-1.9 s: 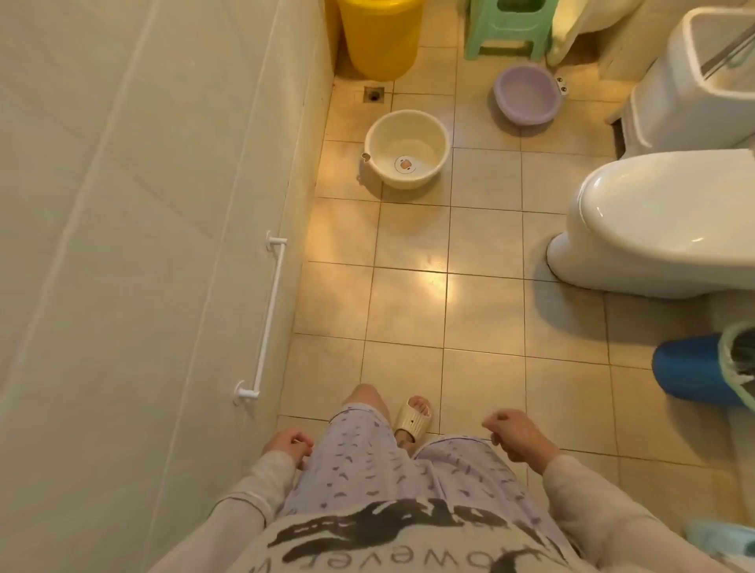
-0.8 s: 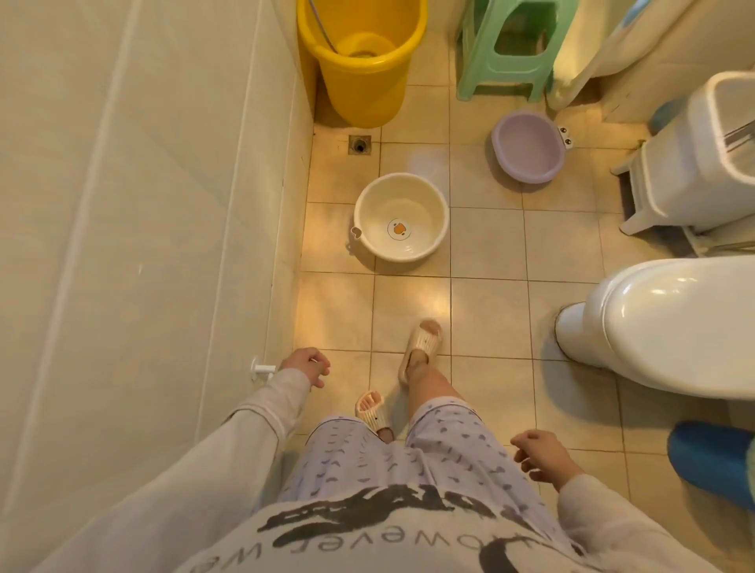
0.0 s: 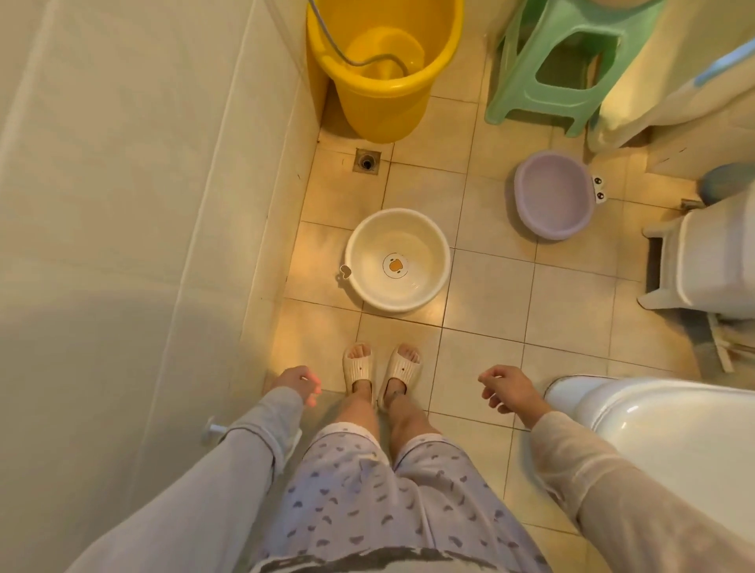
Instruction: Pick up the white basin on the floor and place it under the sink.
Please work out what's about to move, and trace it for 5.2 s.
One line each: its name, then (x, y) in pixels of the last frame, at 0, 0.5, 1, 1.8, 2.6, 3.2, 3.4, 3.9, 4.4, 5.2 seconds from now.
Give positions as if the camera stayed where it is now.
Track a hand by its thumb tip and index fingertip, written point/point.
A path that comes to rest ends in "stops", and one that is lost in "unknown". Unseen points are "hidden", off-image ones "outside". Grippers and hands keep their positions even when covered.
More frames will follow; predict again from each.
white basin with duck print: (398, 260) (398, 260) (397, 253) (388, 299) (457, 340) (448, 518) outside outside outside outside
left hand: (307, 384)/(316, 387) (344, 306)/(347, 311) (352, 266)/(343, 268) (315, 319)/(309, 314) (353, 309)/(342, 293) (432, 383)/(436, 383) (452, 475)/(457, 481) outside outside outside
right hand: (484, 378)/(480, 384) (448, 328)/(444, 331) (436, 281)/(444, 278) (459, 327)/(463, 321) (532, 401)/(540, 386) outside outside outside outside outside

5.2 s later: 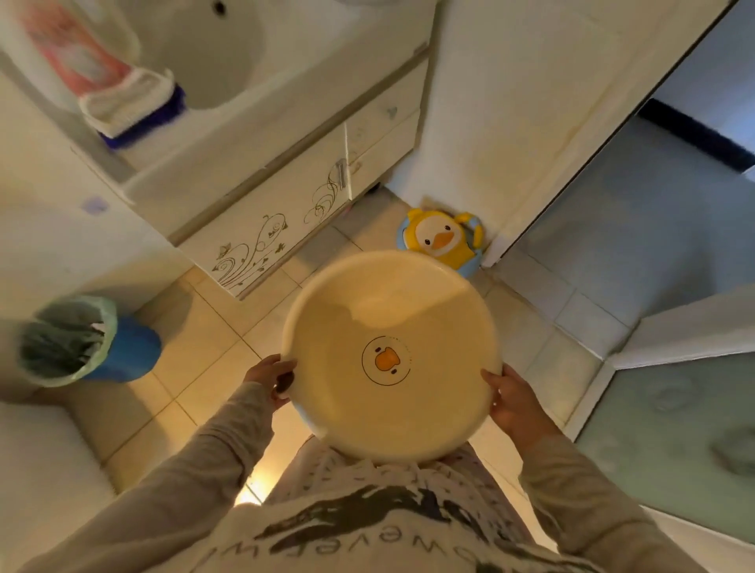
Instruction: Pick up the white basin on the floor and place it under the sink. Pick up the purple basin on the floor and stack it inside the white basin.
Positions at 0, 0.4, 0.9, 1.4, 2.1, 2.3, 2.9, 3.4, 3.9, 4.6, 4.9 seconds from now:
white basin with duck print: (390, 356) (391, 283) (399, 272) (393, 316) (330, 272) (321, 264) (316, 270) stops
left hand: (298, 364)/(293, 355) (320, 332)/(313, 331) (354, 334)/(342, 346) (356, 363)/(354, 365) (307, 309)/(303, 307) (299, 302)/(297, 298) (350, 360)/(344, 364) (383, 428)/(386, 420) (385, 438)/(383, 432) (561, 473)/(558, 467) (525, 556)/(522, 548)
right hand: (477, 374)/(479, 360) (463, 268)/(456, 263) (450, 239)/(443, 238) (435, 289)/(431, 288) (363, 259)/(360, 255) (351, 249)/(348, 246) (419, 303)/(417, 306) (489, 309)/(488, 310) (479, 273)/(484, 265) (405, 370)/(406, 376) (371, 406)/(371, 414)

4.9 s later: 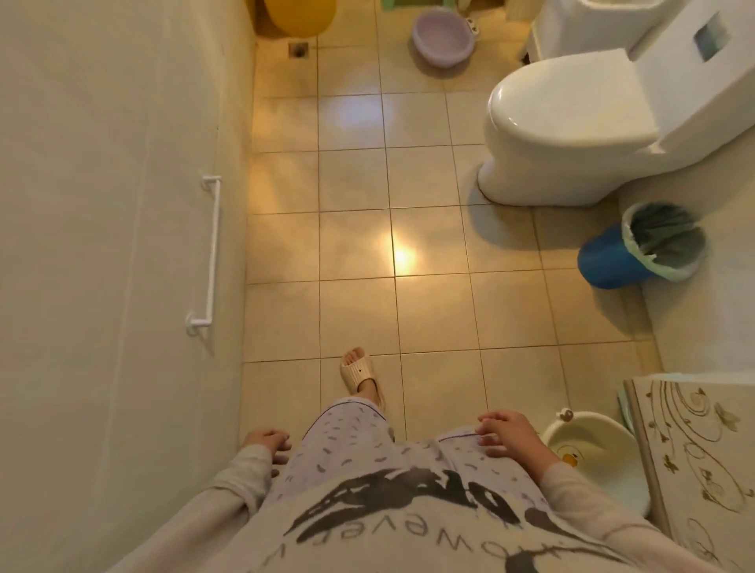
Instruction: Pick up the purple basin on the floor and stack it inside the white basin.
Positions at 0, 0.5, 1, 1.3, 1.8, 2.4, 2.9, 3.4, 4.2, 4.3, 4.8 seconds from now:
purple basin with cartoon eyes: (444, 39) (444, 39) (444, 39) (444, 39) (444, 39) (444, 39) (444, 39) (444, 39) (442, 39) (443, 37) outside
left hand: (283, 439)/(288, 443) (303, 235)/(309, 235) (314, 213)/(319, 211) (321, 150)/(325, 150) outside outside outside outside (419, 26)/(414, 26) (418, 24)/(415, 26) outside
right hand: (487, 429)/(479, 423) (479, 340)/(472, 342) (481, 136)/(476, 142) (475, 72)/(469, 77) (469, 57)/(465, 62) outside outside outside (455, 61)/(455, 69) (459, 56)/(460, 60) outside/(492, 6)

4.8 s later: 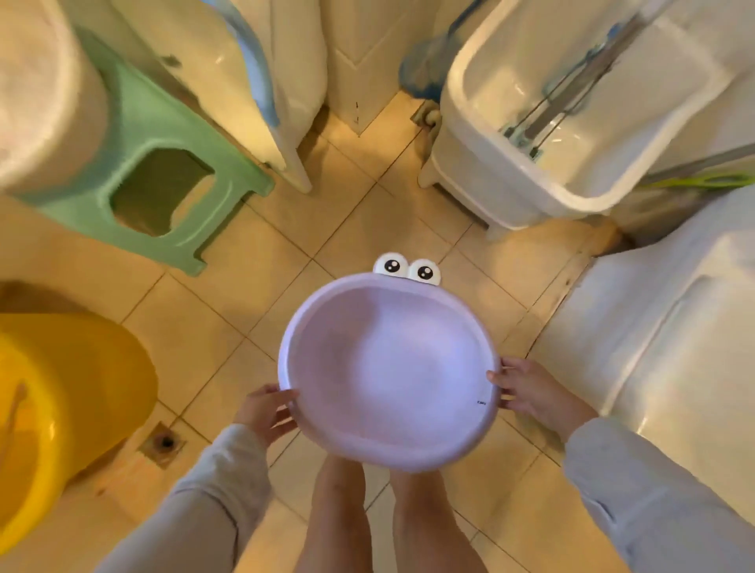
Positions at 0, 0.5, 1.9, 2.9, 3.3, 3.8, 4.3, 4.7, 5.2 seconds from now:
purple basin with cartoon eyes: (388, 370) (443, 457) outside outside outside outside outside outside outside
left hand: (298, 397)/(291, 393) (270, 411)/(249, 412) outside outside outside outside outside outside outside
right hand: (486, 377)/(482, 370) (603, 513)/(583, 479) outside outside outside outside outside outside outside

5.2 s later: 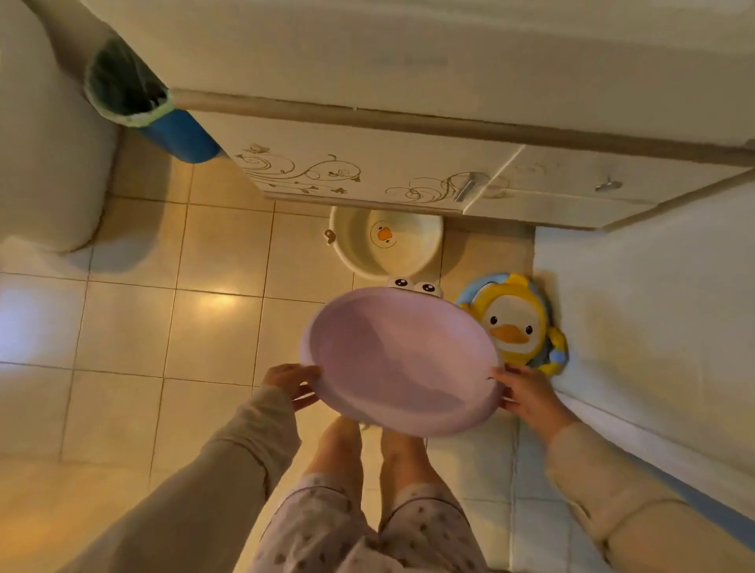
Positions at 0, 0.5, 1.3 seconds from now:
purple basin with cartoon eyes: (402, 360) (386, 273) (384, 223)
left hand: (325, 374)/(320, 369) (340, 284)/(337, 283) (346, 245)/(336, 248)
right hand: (488, 370)/(488, 365) (440, 278)/(442, 277) (432, 237)/(440, 232)

